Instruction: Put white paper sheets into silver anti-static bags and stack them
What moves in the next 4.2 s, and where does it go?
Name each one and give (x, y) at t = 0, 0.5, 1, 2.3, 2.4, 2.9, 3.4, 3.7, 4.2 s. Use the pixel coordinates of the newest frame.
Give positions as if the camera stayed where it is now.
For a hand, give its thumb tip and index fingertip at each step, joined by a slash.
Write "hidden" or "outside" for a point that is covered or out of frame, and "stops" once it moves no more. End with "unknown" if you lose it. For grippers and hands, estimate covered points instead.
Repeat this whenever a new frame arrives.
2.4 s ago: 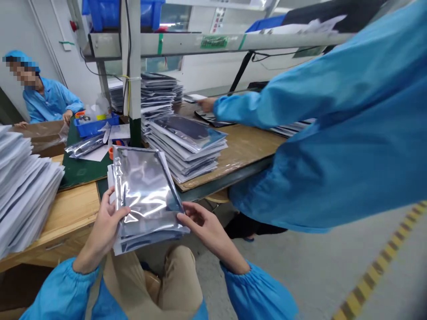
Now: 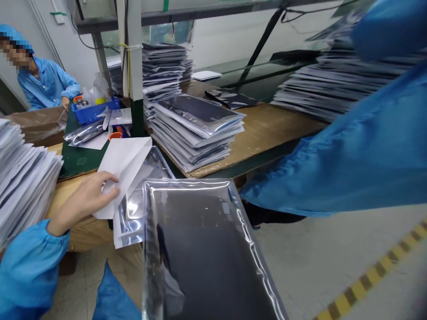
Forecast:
silver anti-static bag with dark panel: hidden hidden (176, 248) (134, 249) (129, 261) outside outside hidden hidden
white paper sheet: (122, 172) (130, 166) (127, 174) (86, 221) (80, 226) (107, 285) (126, 290) (128, 316) (123, 300)
left hand: (115, 187)/(119, 180) (114, 189)/(127, 180) (110, 215)/(133, 188) (63, 271)/(79, 257) (58, 285)/(64, 269) (84, 307)/(83, 298) (100, 315)/(103, 310) outside outside

